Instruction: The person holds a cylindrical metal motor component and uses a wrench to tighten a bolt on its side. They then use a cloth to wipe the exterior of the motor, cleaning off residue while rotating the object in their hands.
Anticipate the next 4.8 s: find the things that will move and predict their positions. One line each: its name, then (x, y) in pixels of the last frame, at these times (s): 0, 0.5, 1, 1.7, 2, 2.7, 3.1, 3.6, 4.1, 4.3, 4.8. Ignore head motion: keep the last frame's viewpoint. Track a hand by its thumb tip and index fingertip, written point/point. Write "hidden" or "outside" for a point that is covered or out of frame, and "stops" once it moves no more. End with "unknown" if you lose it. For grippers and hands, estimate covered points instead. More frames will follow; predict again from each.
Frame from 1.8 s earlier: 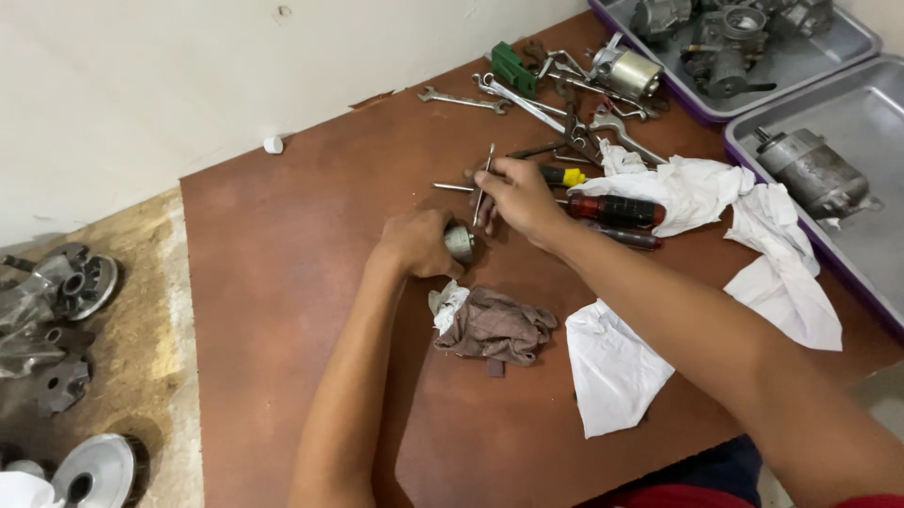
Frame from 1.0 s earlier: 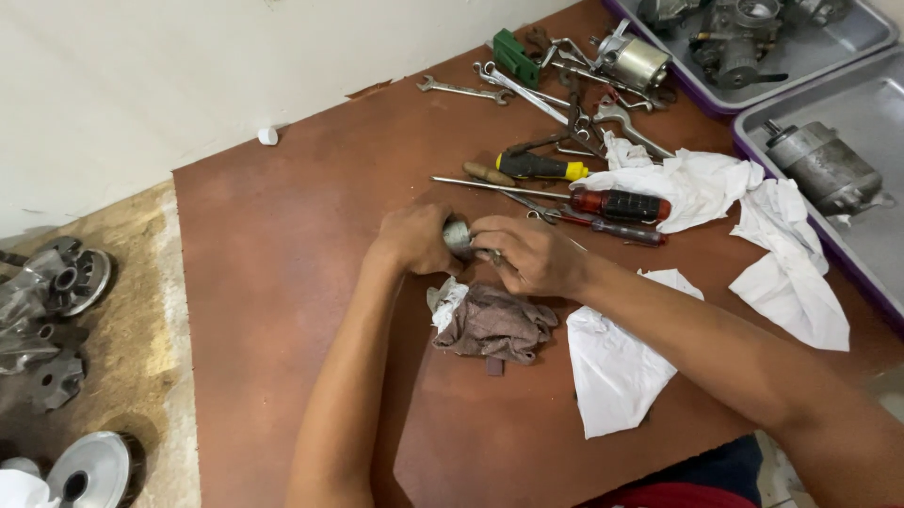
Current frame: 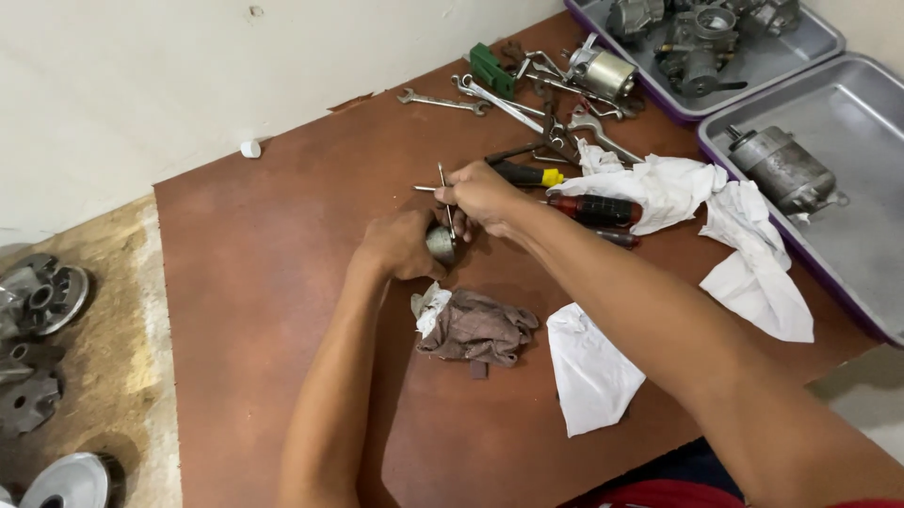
small steel wrench: (446, 200) (460, 191) (472, 224) (468, 248) (458, 223) (460, 194) (477, 231) (474, 236) hidden hidden hidden
left hand: (443, 279)/(430, 233) (443, 277)/(432, 233) (444, 276)/(433, 232) (446, 276)/(434, 231) (444, 273)/(433, 230) (450, 275)/(438, 228) (442, 270)/(435, 229) (441, 272)/(436, 223) (441, 276)/(439, 194) (444, 271)/(440, 180) (424, 308)/(392, 197)
right hand: (439, 190)/(441, 186) (456, 176)/(453, 176) (465, 226)/(455, 224) (467, 240)/(454, 234) (447, 225)/(448, 222) (450, 187)/(457, 201) (491, 243)/(503, 251) (492, 245)/(498, 244) (460, 267)/(457, 222) (459, 265)/(457, 216) (466, 250)/(467, 213)

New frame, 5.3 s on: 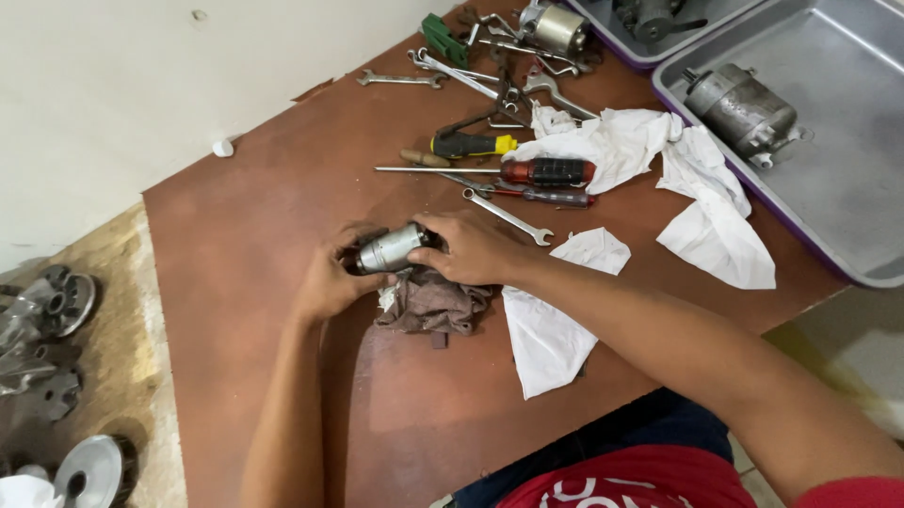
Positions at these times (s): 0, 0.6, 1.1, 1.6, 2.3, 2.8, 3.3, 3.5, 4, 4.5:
brown rag: (436, 303) (436, 303) (424, 261) (431, 254) (447, 277) (398, 261) (373, 307) stops
small crumpled white cloth: (387, 296) (387, 296) (387, 296) (387, 296) (387, 296) (387, 296) (388, 288) (400, 270) (394, 288) (395, 281)
left hand: (394, 281)/(384, 228) (403, 276)/(386, 232) (402, 274)/(383, 230) (404, 277)/(385, 226) (407, 285)/(383, 216) (402, 265)/(377, 219) (400, 262)/(369, 218) (405, 266)/(374, 222) (404, 268)/(377, 226) (398, 258)/(380, 232)
right hand: (409, 256)/(408, 220) (429, 282)/(435, 250) (452, 289)/(453, 262) (435, 297)/(435, 288) (404, 224)/(397, 216) (445, 287)/(447, 276) (400, 279)/(401, 268) (392, 233)/(400, 225) (380, 252)/(388, 253) (366, 242)/(385, 233)

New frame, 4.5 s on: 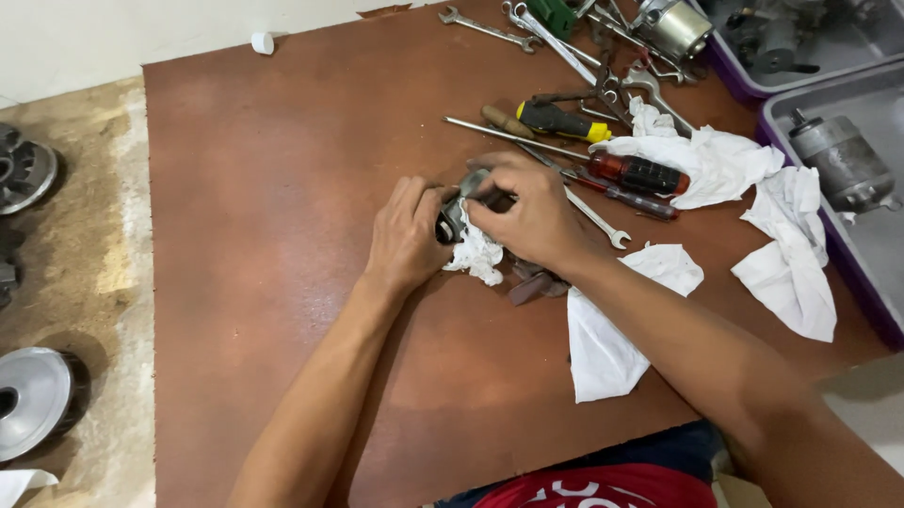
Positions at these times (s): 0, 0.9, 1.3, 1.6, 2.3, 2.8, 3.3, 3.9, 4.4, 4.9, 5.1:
cylindrical silver starter motor: (463, 199) (463, 197) (459, 201) (460, 201) (466, 198) (471, 199) (459, 200) (467, 212) (468, 203) (455, 211) (453, 218)
left hand: (456, 225)/(451, 192) (444, 230)/(450, 192) (449, 207)/(450, 167) (445, 220)/(448, 164) (446, 212)/(457, 166) (447, 215)/(462, 169) (460, 236)/(430, 164) (453, 220)/(455, 161) (461, 230)/(421, 134) (459, 245)/(459, 160) (460, 254)/(466, 173)
right hand: (457, 200)/(479, 197) (466, 214)/(478, 207) (462, 205)/(459, 203) (470, 211)/(465, 200) (474, 204)/(457, 214) (480, 210)/(465, 218) (489, 217)/(481, 224) (491, 194)/(490, 184) (496, 211)/(502, 202) (482, 211)/(491, 202) (483, 217)/(486, 213)

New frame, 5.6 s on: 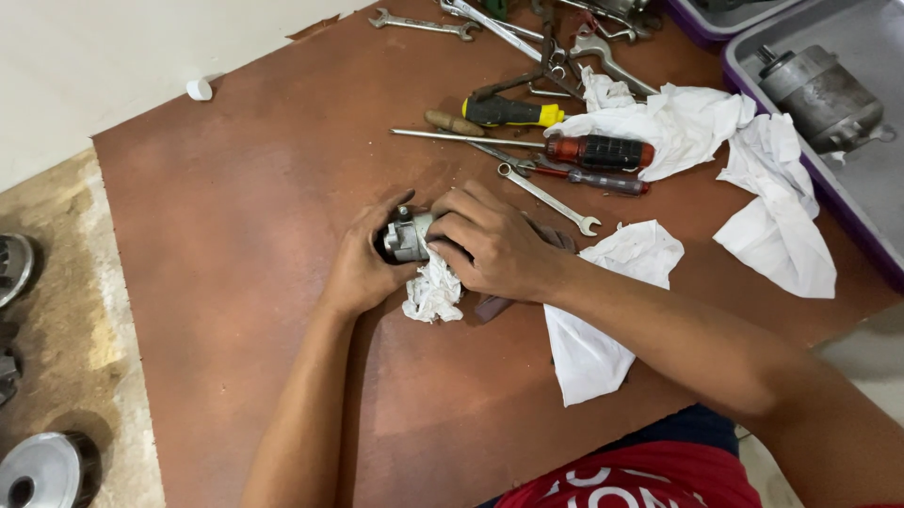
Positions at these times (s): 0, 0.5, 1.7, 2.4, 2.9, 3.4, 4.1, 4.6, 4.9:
left hand: (422, 271)/(413, 193) (422, 266)/(409, 189) (433, 272)/(383, 175) (426, 281)/(410, 190) (422, 275)/(411, 196) (427, 270)/(407, 201) (425, 270)/(402, 194) (420, 280)/(384, 175) (432, 294)/(414, 210)
right hand: (430, 238)/(429, 236) (409, 237)/(401, 226) (447, 245)/(443, 242) (434, 249)/(433, 244) (417, 256)/(419, 251) (437, 265)/(410, 221) (454, 262)/(409, 218) (444, 256)/(419, 224) (445, 250)/(425, 218)

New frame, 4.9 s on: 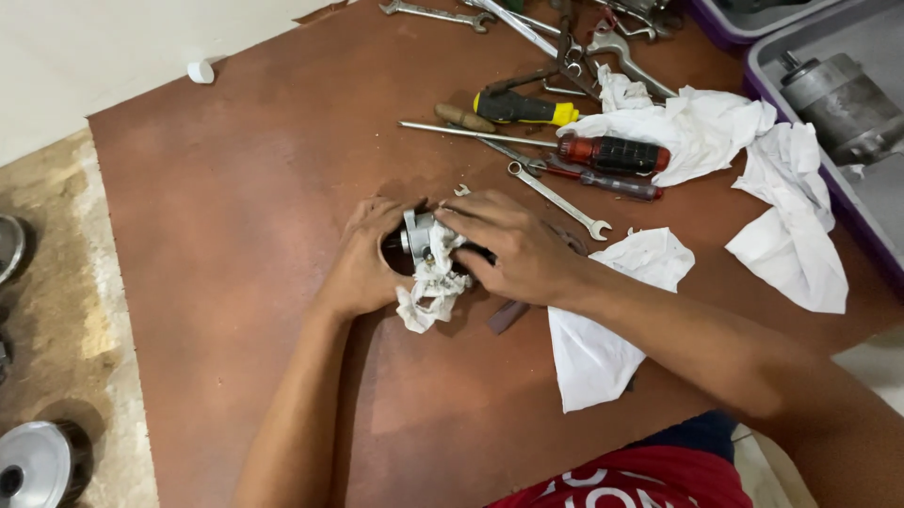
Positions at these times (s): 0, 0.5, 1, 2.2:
cylindrical silver starter motor: (422, 237) (445, 238) stops
small crumpled white cloth: (434, 284) (508, 185) (481, 176) (469, 173)
right hand: (456, 248)/(437, 215) (541, 143)/(511, 136) (487, 221)/(461, 205) (478, 178)/(484, 175)

